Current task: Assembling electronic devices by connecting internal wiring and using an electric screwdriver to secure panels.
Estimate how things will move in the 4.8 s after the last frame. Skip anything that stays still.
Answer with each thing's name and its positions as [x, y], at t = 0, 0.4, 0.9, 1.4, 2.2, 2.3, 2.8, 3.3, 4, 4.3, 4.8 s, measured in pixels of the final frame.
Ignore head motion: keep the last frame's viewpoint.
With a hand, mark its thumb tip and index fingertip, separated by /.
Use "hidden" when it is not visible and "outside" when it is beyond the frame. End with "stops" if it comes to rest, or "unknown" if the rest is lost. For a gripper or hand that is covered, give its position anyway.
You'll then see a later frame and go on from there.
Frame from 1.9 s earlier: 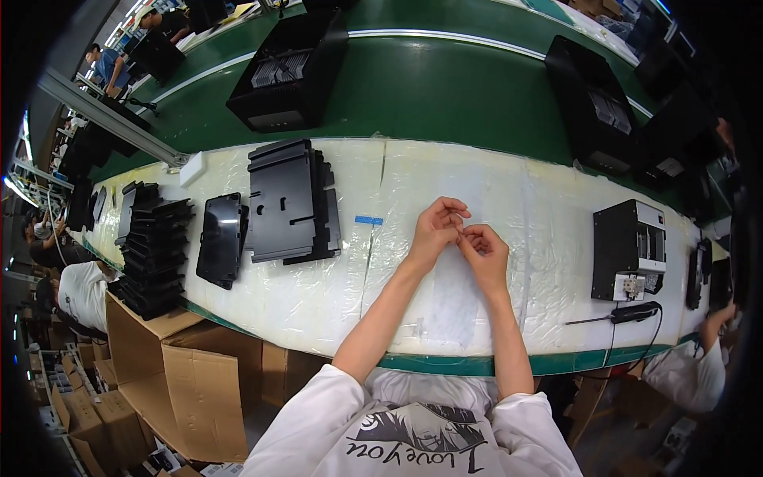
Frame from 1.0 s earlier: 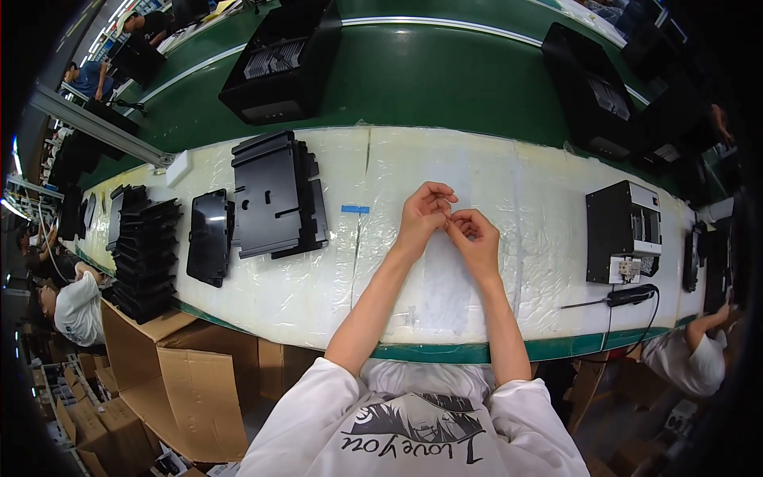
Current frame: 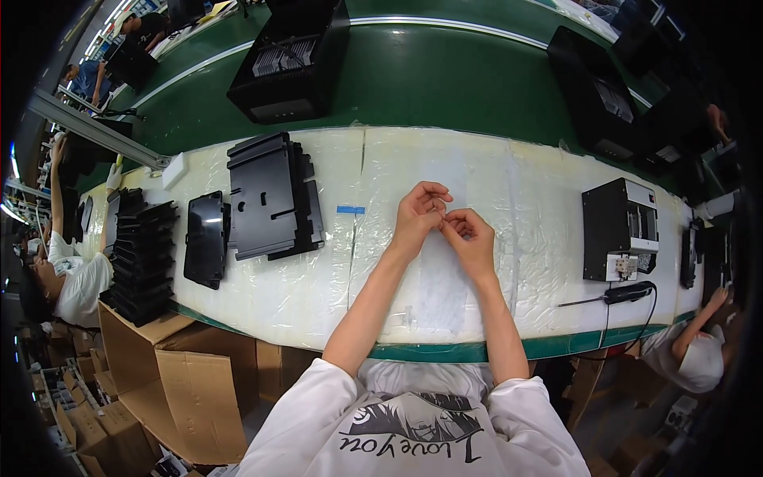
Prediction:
left hand: [440, 219]/[444, 192] [435, 219]/[442, 191] [426, 216]/[435, 188] [426, 215]/[435, 187] [426, 214]/[435, 189] [426, 213]/[435, 189] [428, 212]/[436, 189] [427, 211]/[436, 188] [427, 209]/[435, 187] [425, 214]/[434, 188] [426, 215]/[434, 188]

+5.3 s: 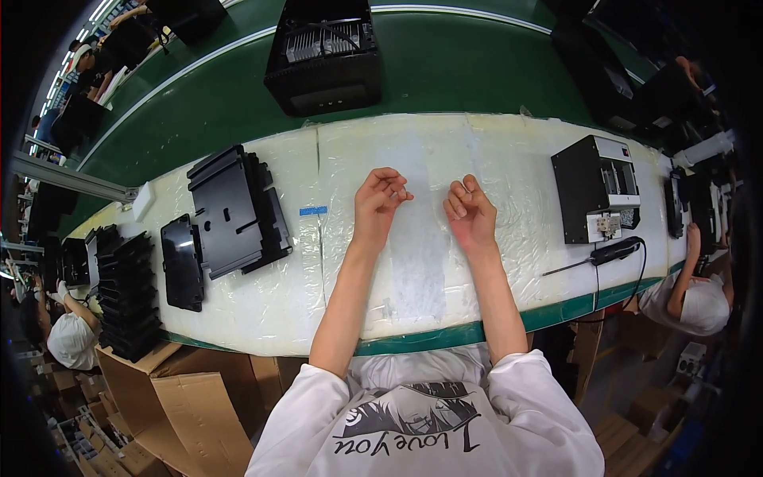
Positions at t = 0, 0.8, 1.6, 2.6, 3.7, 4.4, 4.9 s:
black device housing with heat sinks: [324, 52] [324, 52] [324, 52] [388, 39] [399, 235] [404, 230] [404, 230]
bundled black power cord: hidden hidden hidden hidden [383, 198] [385, 182] [624, 196]
left hand: [390, 200]/[395, 174] [388, 197]/[394, 173] [342, 141]/[343, 133] [319, 56]/[328, 64] [342, 345]/[335, 323] [400, 338]/[407, 337] [425, 330]/[431, 315]
right hand: [466, 197]/[470, 188] [463, 196]/[468, 187] [489, 166]/[505, 151] [488, 165]/[502, 152] [533, 151]/[531, 144] [399, 182]/[366, 172] [619, 210]/[625, 145]

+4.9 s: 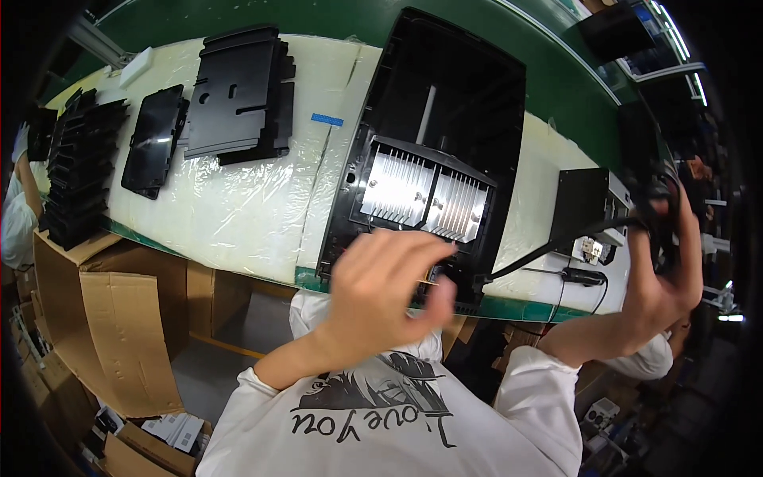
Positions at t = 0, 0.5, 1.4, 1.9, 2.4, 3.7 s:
black device housing with heat sinks: [432, 165] [432, 165] [431, 169] [429, 173] [432, 178] [435, 181]
black plastic divider panel: [231, 95] [231, 95] [231, 95] [231, 95] [231, 95] [228, 79]
bundled black power cord: [653, 215] [529, 318] [511, 296] [514, 295] [501, 284] [525, 326]
left hand: [432, 275]/[446, 260] [468, 291]/[482, 275] [445, 294]/[459, 280] [448, 293]/[455, 288] [445, 295]/[458, 292] [274, 86]/[209, 59]
right hand: [643, 225]/[669, 179] [515, 347]/[557, 312] [489, 303]/[488, 294] [492, 303]/[492, 298] [481, 302]/[480, 301] [504, 265]/[504, 247]

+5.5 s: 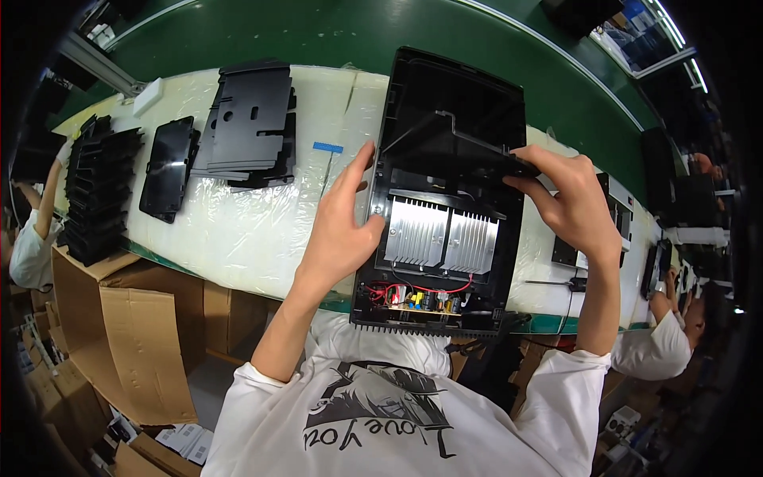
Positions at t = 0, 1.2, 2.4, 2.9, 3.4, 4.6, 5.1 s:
black device housing with heat sinks: [446, 197] [450, 200] [432, 204] [432, 198] [429, 191] [457, 205] [460, 206]
black plastic divider panel: [453, 149] [448, 174] [462, 169] stops
black electric screwdriver: [578, 285] [578, 285] [601, 310] [652, 367] [653, 340] [649, 440] [604, 408]
left hand: [370, 216]/[375, 144] [375, 205]/[395, 147] [353, 267]/[350, 192] [359, 264]/[347, 189] [359, 265]/[342, 190] [381, 261]/[377, 183] [381, 260]/[373, 181]
right hand: [521, 181]/[516, 159] [483, 189]/[466, 176] [612, 300]/[611, 302] [671, 411]/[676, 366] [672, 383]/[671, 330] unknown

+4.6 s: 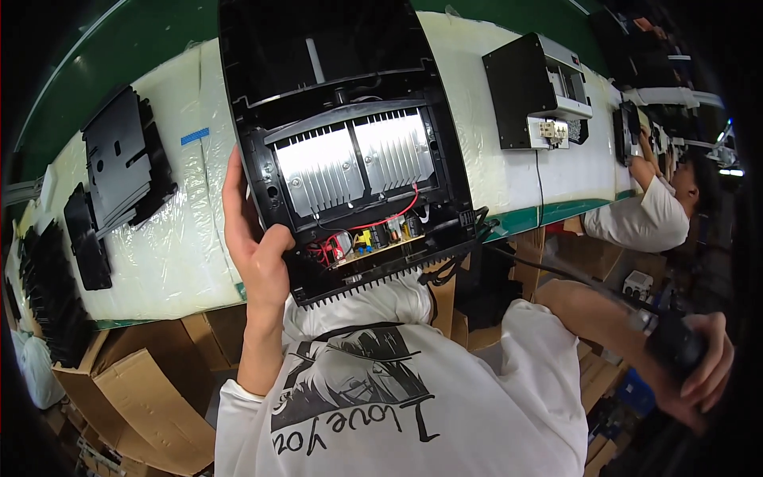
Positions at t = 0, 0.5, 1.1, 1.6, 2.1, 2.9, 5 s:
black electric screwdriver: [677, 346] [618, 326] [584, 311] [579, 290] [574, 286] [679, 330] [656, 385]
left hand: [280, 233]/[244, 149] [279, 233]/[238, 150] [276, 234]/[238, 153] [276, 235]/[234, 153] [277, 236]/[237, 151] [275, 239]/[234, 156] [292, 221]/[250, 143]
right hand: [681, 426]/[690, 407] [638, 448]/[647, 361] [585, 444]/[615, 282] [574, 396]/[587, 277] [604, 418]/[695, 246] [687, 405]/[704, 358] outside/[655, 471]

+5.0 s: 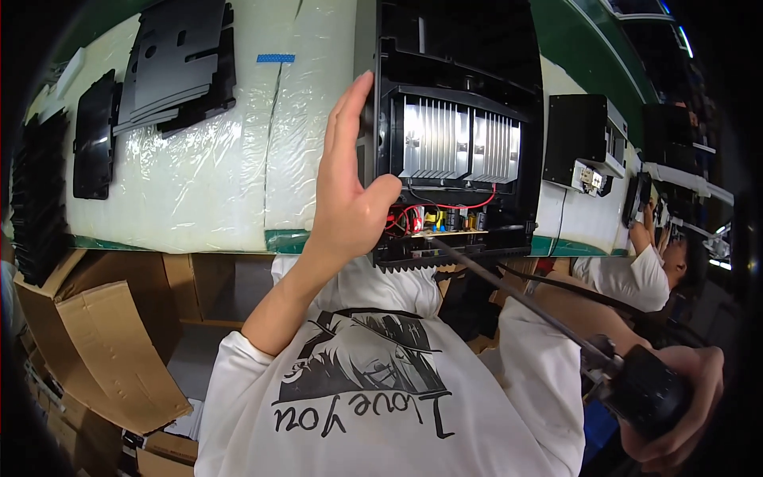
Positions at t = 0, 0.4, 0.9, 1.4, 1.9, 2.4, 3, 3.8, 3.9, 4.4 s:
black device housing with heat sinks: [453, 119] [460, 121] [463, 127] [456, 111] [457, 102] [457, 93] [451, 128] [460, 142] [478, 153] [469, 130]
black plastic divider panel: [460, 67] [460, 67] [460, 67] [460, 67] [460, 67] [460, 67] [498, 140] [482, 141] [493, 147] [493, 147]
black electric screwdriver: [650, 394] [584, 376] [532, 356] [511, 364] [505, 353] [620, 341] [627, 305] [546, 268] [545, 267] [644, 305]
bundled black power cord: hidden hidden hidden hidden hidden hidden [380, 284] [359, 16] [403, 34] [403, 34]
left hand: [383, 175]/[375, 81] [390, 176]/[381, 83] [389, 178]/[382, 84] [399, 178]/[385, 86] unknown
right hand: [645, 466]/[652, 457] [566, 453]/[610, 411] [514, 450]/[648, 370] [489, 406]/[494, 401] [459, 389]/[478, 383] [640, 459]/[725, 333] [620, 284]/[635, 276] [517, 281]/[538, 241] [517, 270]/[543, 238] [660, 347]/[681, 293]

